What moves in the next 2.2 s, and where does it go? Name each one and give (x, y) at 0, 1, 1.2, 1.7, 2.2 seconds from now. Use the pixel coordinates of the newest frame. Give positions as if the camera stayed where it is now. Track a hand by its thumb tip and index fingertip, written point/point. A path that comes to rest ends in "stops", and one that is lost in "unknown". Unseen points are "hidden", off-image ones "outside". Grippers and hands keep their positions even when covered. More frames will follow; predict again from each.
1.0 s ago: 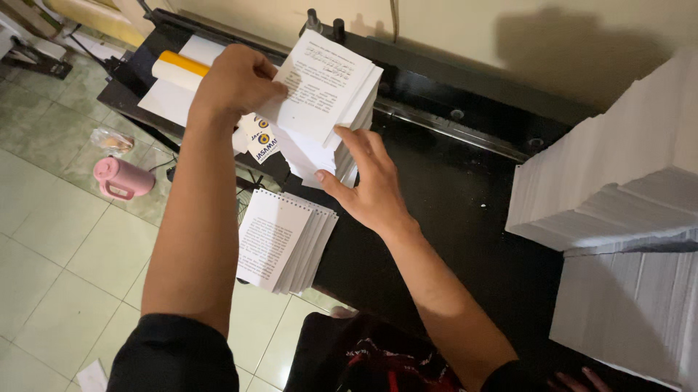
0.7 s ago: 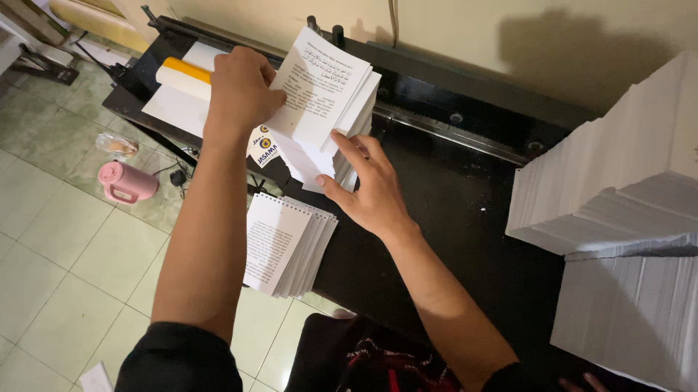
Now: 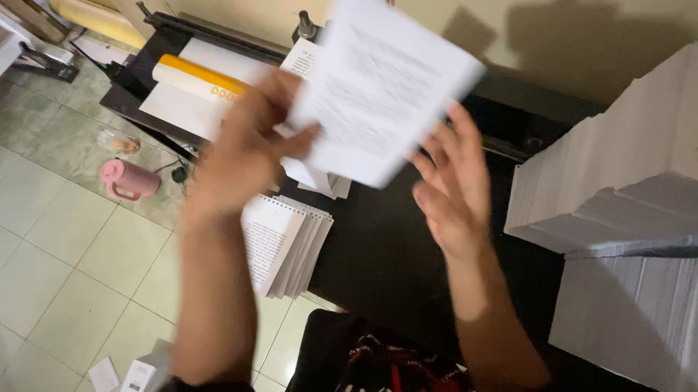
thin bundle of printed pages: (382, 89) (435, 248) (437, 255) (420, 252) (410, 254)
left hand: (319, 137)/(307, 115) (427, 260)/(422, 252) (431, 260)/(424, 252) (415, 274)/(426, 251) (398, 272)/(413, 247)
right hand: (421, 194)/(451, 112) (429, 267)/(445, 249) (426, 266)/(437, 250) (436, 286)/(423, 271) (436, 268)/(424, 262)

